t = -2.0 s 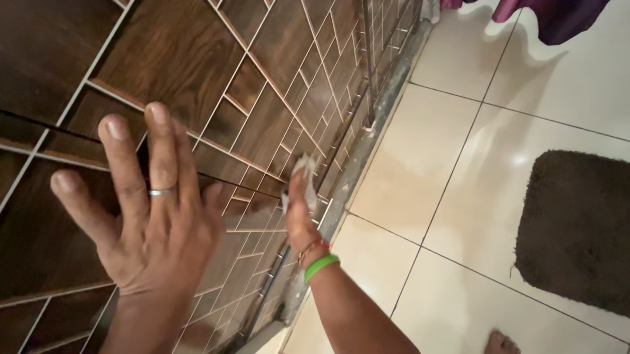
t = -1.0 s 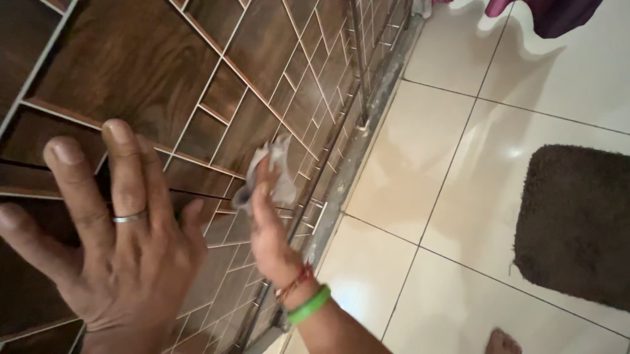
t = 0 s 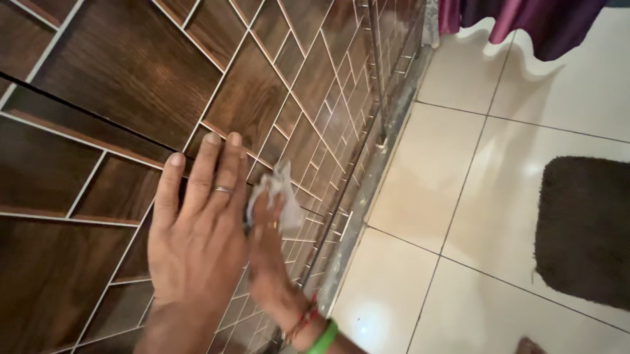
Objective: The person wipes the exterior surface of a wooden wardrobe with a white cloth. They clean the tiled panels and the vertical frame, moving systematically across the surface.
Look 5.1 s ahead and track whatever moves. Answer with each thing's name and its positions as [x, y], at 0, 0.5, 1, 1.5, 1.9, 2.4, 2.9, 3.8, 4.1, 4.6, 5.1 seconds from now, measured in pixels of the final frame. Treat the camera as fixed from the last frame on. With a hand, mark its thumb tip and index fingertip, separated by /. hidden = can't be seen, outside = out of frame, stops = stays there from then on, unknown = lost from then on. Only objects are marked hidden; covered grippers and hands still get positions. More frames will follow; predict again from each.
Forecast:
white cloth: [277, 199] [268, 206] [300, 155] [290, 155] [280, 146] [281, 135] [291, 122] [205, 51] [210, 75] [203, 40] [106, 5]
left hand: [260, 217]/[241, 141] [194, 203]/[171, 118] [200, 189]/[194, 113] [154, 174]/[164, 103] [86, 122]/outside [104, 112]/[54, 4] [84, 145]/[28, 36] [101, 181]/[96, 97] [105, 192]/[112, 106] [121, 205]/[118, 124] [140, 209]/[98, 138]
right hand: [254, 228]/[264, 192] [242, 234]/[258, 196] [281, 156]/[296, 132] [273, 176]/[284, 136] [260, 166]/[276, 133] [261, 161]/[273, 127] [279, 129]/[289, 104] [197, 121]/[188, 54] [209, 141]/[196, 73] [182, 100]/[187, 24] [99, 94]/outside

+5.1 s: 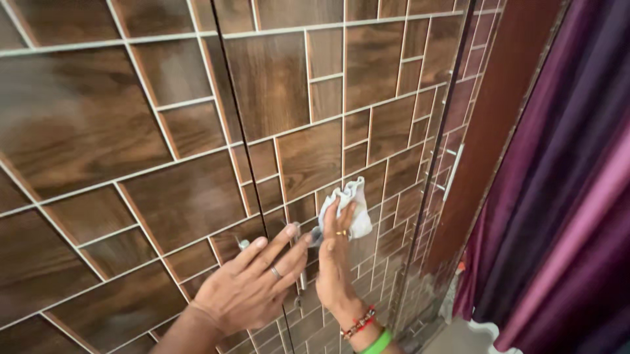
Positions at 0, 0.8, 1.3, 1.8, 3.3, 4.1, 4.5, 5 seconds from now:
white cloth: [345, 211] [319, 137] [288, 139] [307, 126] [187, 98] [219, 84] [273, 47] outside
left hand: [286, 289]/[303, 250] [273, 285]/[285, 252] [275, 286]/[290, 258] [314, 247]/[270, 195] [243, 148]/[214, 61] [277, 122]/[249, 35] [318, 94]/[294, 9] outside
right hand: [327, 241]/[336, 199] [296, 181]/[309, 124] [250, 196]/[268, 125] [290, 191]/[298, 119] [345, 75]/[363, 1] [367, 81]/[348, 6] [377, 83]/outside [386, 58]/outside

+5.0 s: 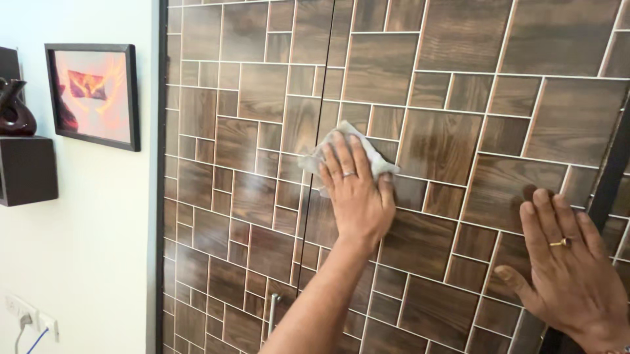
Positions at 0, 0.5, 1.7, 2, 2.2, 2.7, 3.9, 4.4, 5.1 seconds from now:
white cloth: [348, 157] [331, 135] [372, 119] [473, 126] [445, 149] [497, 131] [512, 117] [499, 66] [484, 49]
left hand: [387, 175]/[352, 138] [372, 155]/[334, 117] [406, 155]/[391, 96] [499, 167]/[507, 108] [468, 192]/[479, 133] [524, 173]/[542, 116] [531, 168]/[561, 112] [538, 109]/[552, 46] [531, 84]/[535, 19]
right hand: [503, 272]/[533, 204] [488, 273]/[521, 202] [504, 156]/[560, 101] [508, 162]/[577, 93] [515, 166]/[584, 96] [518, 170]/[590, 96] [515, 174]/[595, 95] [511, 172]/[590, 94] [505, 174]/[581, 97]

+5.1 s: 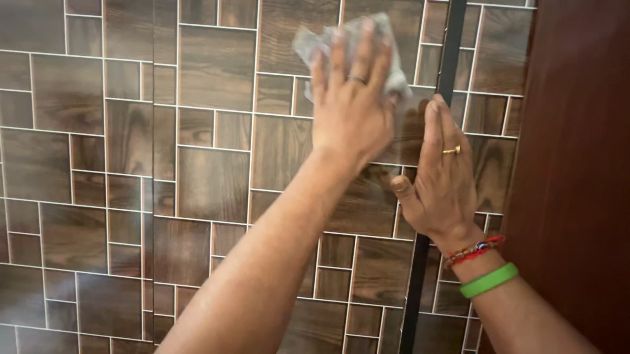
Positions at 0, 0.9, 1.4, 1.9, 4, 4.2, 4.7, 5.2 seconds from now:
white cloth: [351, 61] [337, 118] [249, 84] [197, 65] [242, 139] [329, 151] [275, 190] [267, 238]
left hand: [394, 95]/[388, 35] [353, 160]/[367, 103] [285, 117]/[273, 62] [239, 85]/[207, 32] outside outside outside outside
right hand: [391, 182]/[436, 104] [398, 186]/[438, 107] [385, 190]/[410, 119] [379, 190]/[402, 126] [225, 206]/[236, 149] [280, 206]/[310, 152] [261, 249]/[271, 209] [247, 291]/[258, 251]

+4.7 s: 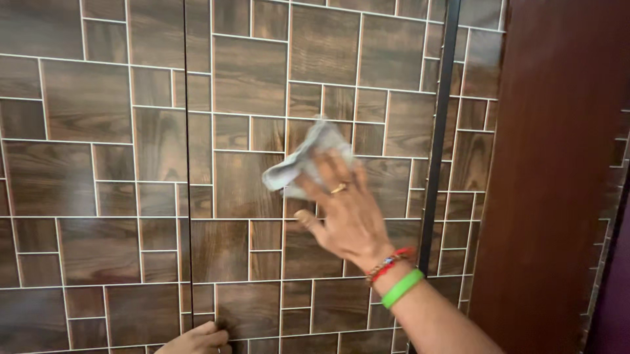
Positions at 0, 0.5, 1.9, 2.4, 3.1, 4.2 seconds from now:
white cloth: [310, 162] [302, 210] [261, 219] [222, 221] [243, 202] [316, 246]
left hand: [222, 350]/[216, 353] outside outside/[244, 325] outside/[239, 331] outside/[243, 323] outside/[242, 317]
right hand: [303, 219]/[306, 181] [290, 260]/[294, 223] [246, 268]/[252, 236] [208, 266]/[217, 233] [199, 245]/[227, 209] [273, 272]/[301, 246]

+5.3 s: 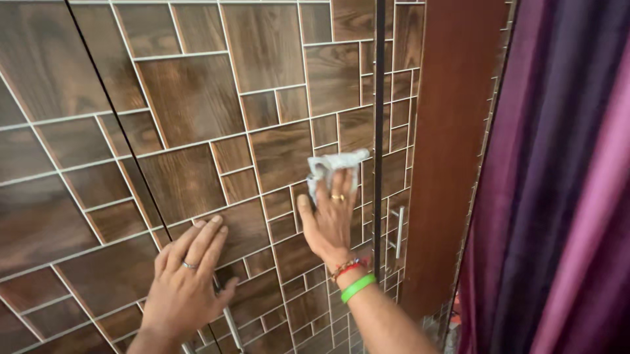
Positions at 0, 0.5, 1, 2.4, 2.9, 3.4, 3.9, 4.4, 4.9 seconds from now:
white cloth: [335, 174] [333, 177] [337, 185] [102, 258] [46, 258] [4, 275] [0, 271] outside outside
left hand: [233, 279]/[222, 226] [217, 291]/[205, 239] [229, 288]/[216, 235] [105, 352]/[40, 317] outside outside outside outside outside
right hand: [298, 201]/[318, 172] [301, 211]/[318, 181] [311, 225]/[325, 190] [89, 329]/[88, 278] [38, 333]/[24, 275] [37, 336]/outside outside outside outside

